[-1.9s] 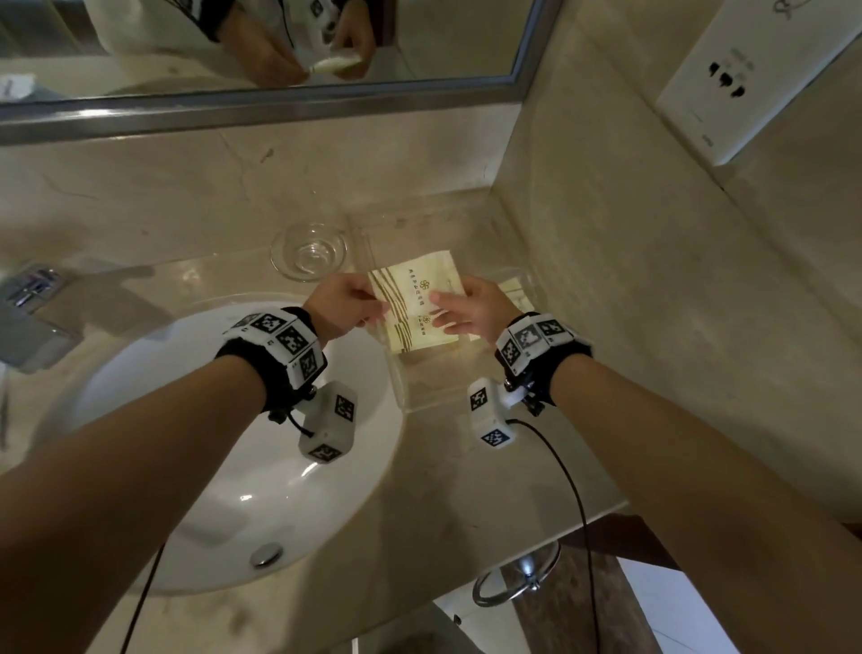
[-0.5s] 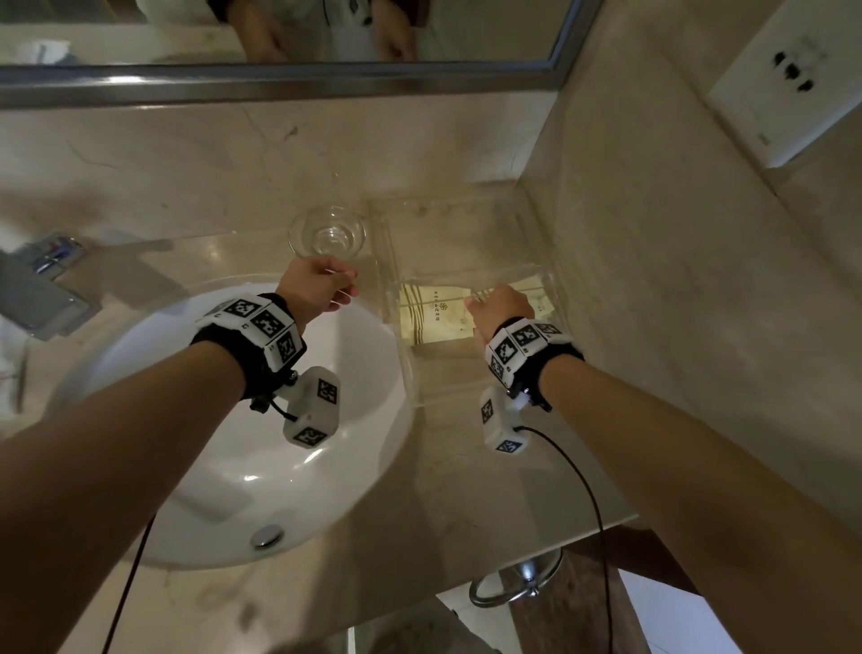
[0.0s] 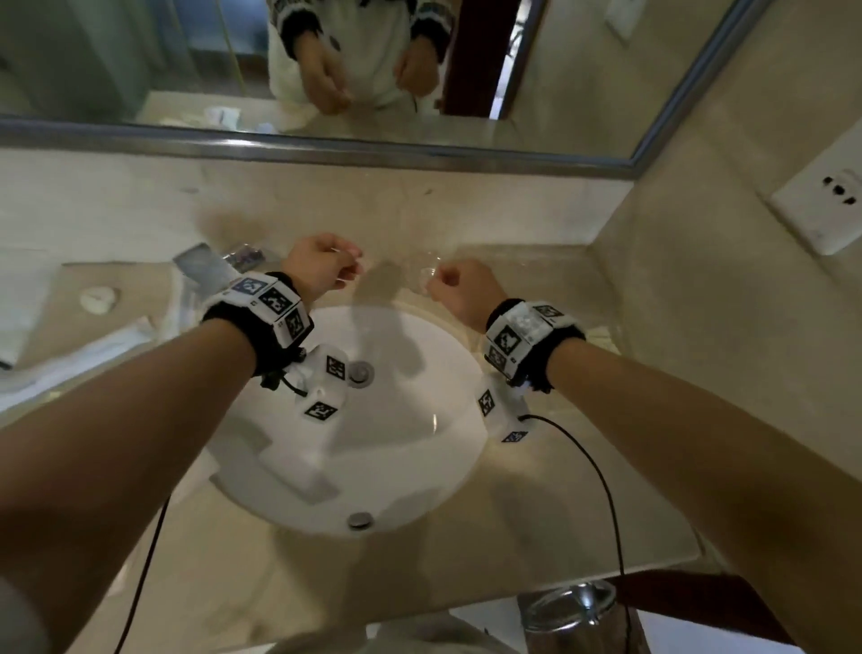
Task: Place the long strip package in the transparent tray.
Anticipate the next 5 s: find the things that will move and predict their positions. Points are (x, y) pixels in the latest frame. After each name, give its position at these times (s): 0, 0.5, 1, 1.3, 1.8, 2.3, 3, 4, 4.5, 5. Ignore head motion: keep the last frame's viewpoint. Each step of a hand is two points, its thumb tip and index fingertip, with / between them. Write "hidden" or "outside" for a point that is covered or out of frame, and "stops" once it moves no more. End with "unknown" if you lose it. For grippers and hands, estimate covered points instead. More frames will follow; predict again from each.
long yellow striped packet: hidden (7, 439) (24, 466) (23, 464) outside (174, 173) (508, 282) (498, 303) (506, 307) (539, 359)
long yellow striped packet: hidden (29, 445) (43, 509) (38, 498) outside (225, 201) (561, 315) (531, 392) (528, 382) (548, 386)
left hand: (352, 252)/(360, 254) outside (10, 510)/outside (5, 501)/(9, 489) outside (136, 205)/(142, 201) (472, 289)/(473, 285) (470, 308)/(472, 305) (477, 311)/(478, 308) (516, 351)/(515, 350)
right hand: (429, 283)/(440, 303) (114, 394)/(126, 403) (82, 470)/(39, 463) (70, 466)/(54, 456) outside (247, 213)/(252, 189) (554, 342)/(568, 321) (547, 395)/(542, 370) (551, 381)/(543, 378) (581, 364)/(589, 368)

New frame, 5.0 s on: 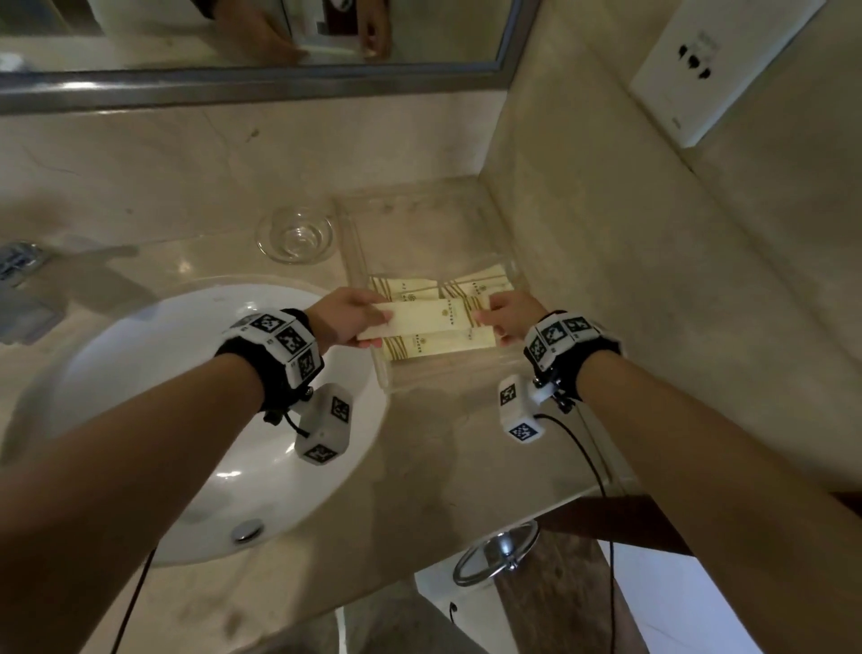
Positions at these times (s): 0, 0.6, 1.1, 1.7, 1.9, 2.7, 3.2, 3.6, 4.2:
long yellow striped packet: (423, 317) (440, 341) stops
long white strip packet: outside outside outside outside outside outside outside outside (55, 86)
long white strip packet: outside outside outside outside outside outside outside outside (160, 128)
left hand: (390, 313)/(394, 311) (345, 300)/(353, 301) (224, 254)/(230, 260) outside outside outside outside outside outside
right hand: (471, 314)/(479, 317) (484, 329)/(496, 328) (386, 219)/(392, 244) outside outside outside outside outside (221, 183)/(254, 201)

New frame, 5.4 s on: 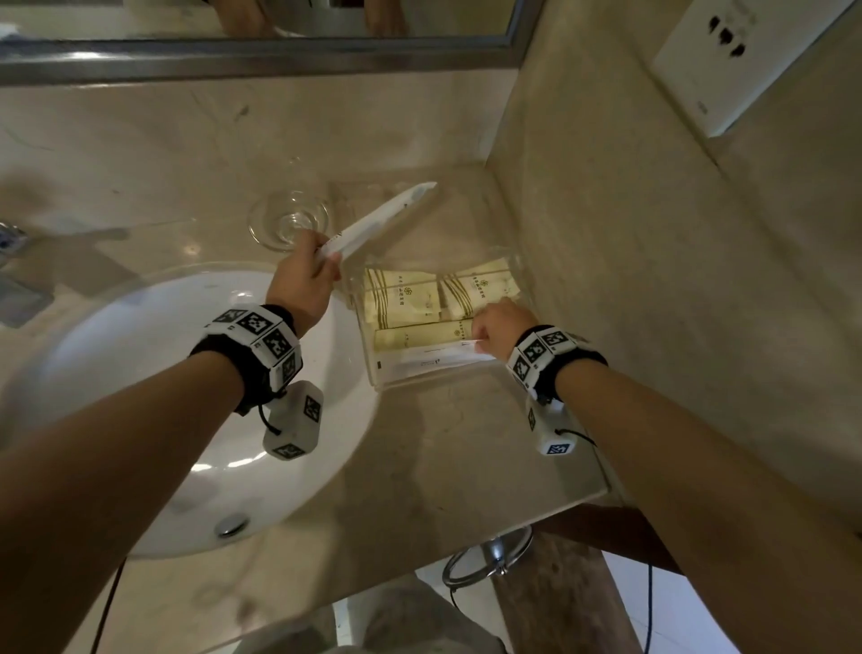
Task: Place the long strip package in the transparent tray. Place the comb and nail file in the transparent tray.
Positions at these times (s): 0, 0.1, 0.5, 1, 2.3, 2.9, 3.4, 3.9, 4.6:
long white strip packet: (376, 221) (378, 221) (428, 255) (456, 317) (448, 330) (435, 358) stops
long white strip packet: (431, 357) (433, 358) (450, 364) (450, 364) (450, 364) (450, 364) hidden hidden hidden
left hand: (335, 251)/(331, 249) (337, 251)/(333, 249) (380, 273)/(380, 273) (429, 325)/(423, 314) (413, 326)/(419, 319) (413, 342)/(421, 335) (393, 325)/(400, 321) (420, 333)/(432, 323) (237, 262)/(257, 261)
right hand: (476, 343)/(476, 344) (468, 333)/(480, 335) (506, 226)/(502, 249) (500, 299)/(510, 287) (500, 318)/(494, 308) (487, 332)/(499, 346) (484, 313)/(479, 321) (477, 321)/(470, 321) (288, 226)/(311, 252)

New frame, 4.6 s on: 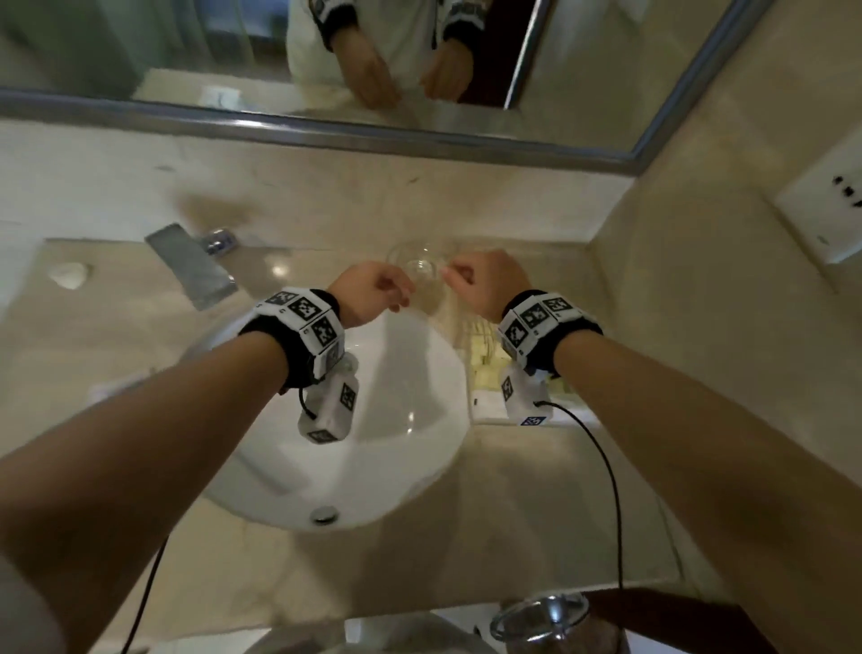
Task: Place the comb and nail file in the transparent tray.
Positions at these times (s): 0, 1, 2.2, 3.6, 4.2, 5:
clear packet with pink and grey nail files: hidden (51, 539) (125, 382) (519, 354) (565, 348) (514, 367)
frosted packet with dark comb: hidden (125, 444) (213, 390) (568, 348) (590, 329) (595, 339)
left hand: (394, 291)/(406, 293) (73, 496)/(41, 478) (120, 356)/(104, 358) (502, 326)/(522, 332) (534, 327)/(538, 321) (484, 367)/(488, 363)
right hand: (444, 271)/(457, 294) (109, 434)/(99, 382) (208, 366)/(214, 363) (580, 340)/(587, 325) (573, 337)/(567, 326) (616, 330)/(621, 320)

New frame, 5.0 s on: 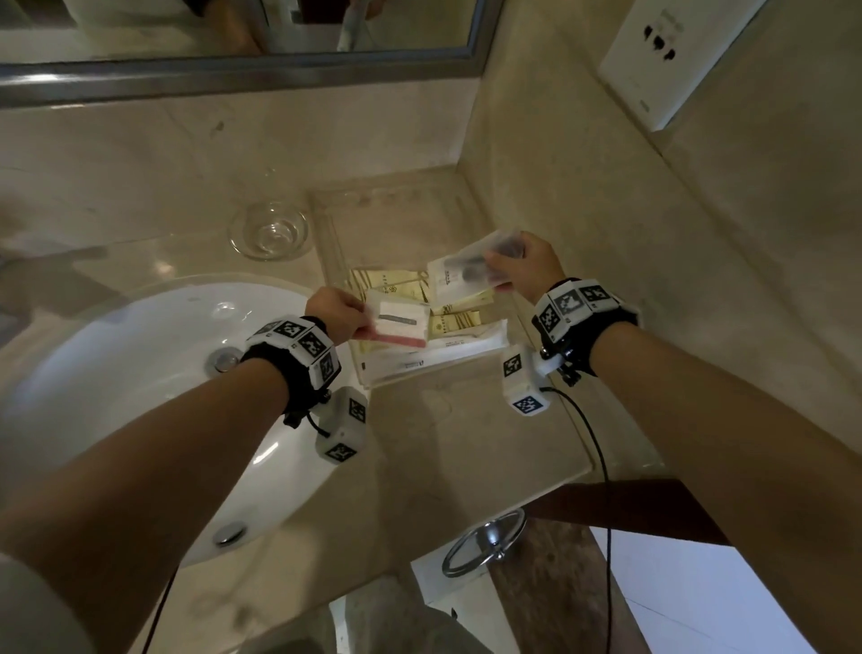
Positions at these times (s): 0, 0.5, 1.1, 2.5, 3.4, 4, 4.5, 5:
frosted packet with dark comb: (473, 268) (469, 274) (469, 280) (466, 279) (467, 280) (457, 314) (452, 315) (442, 317)
left hand: (368, 327)/(370, 323) (369, 328)/(358, 328) (394, 341)/(380, 292) (403, 301)/(399, 284) (410, 285)/(417, 277) (403, 307)/(412, 305) (386, 286)/(394, 287) (385, 296)/(399, 287)
right hand: (488, 254)/(495, 242) (485, 259)/(488, 247) (485, 265)/(492, 252) (486, 263)/(484, 257) (486, 274)/(493, 276) (478, 304)/(492, 299) (477, 305)/(490, 276) (464, 310)/(460, 301)

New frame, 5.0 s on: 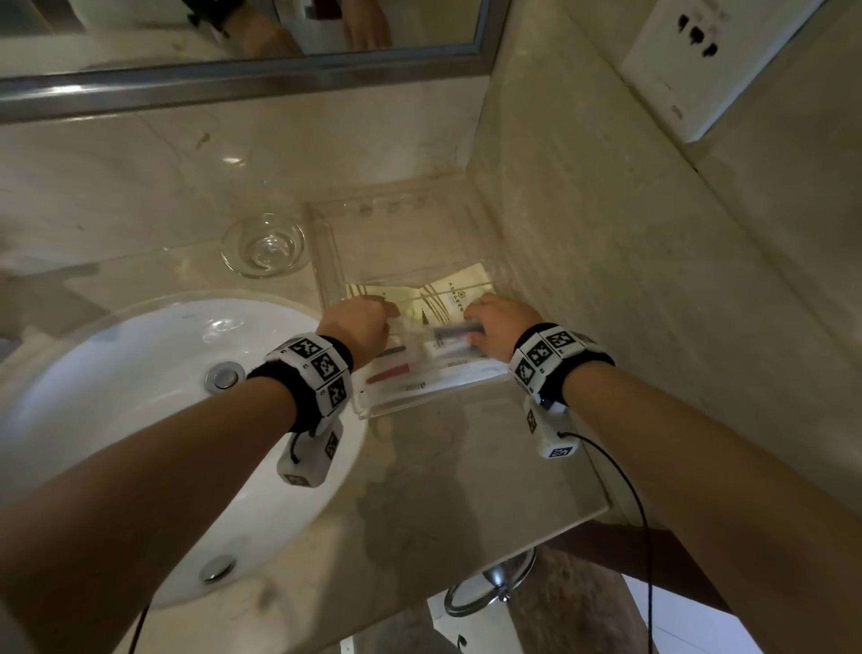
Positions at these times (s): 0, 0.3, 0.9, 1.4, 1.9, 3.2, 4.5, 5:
left hand: (381, 317)/(398, 306) (397, 334)/(423, 317) (398, 338)/(410, 317) (359, 327)/(373, 319) (374, 331)/(391, 316) (375, 332)/(386, 326) (378, 321)/(382, 317) (355, 330)/(359, 328)
right hand: (468, 332)/(464, 321) (445, 327)/(425, 317) (450, 325)/(450, 311) (465, 317)/(461, 295) (459, 315)/(464, 290) (452, 335)/(420, 326) (459, 328)/(427, 314) (469, 302)/(459, 293)

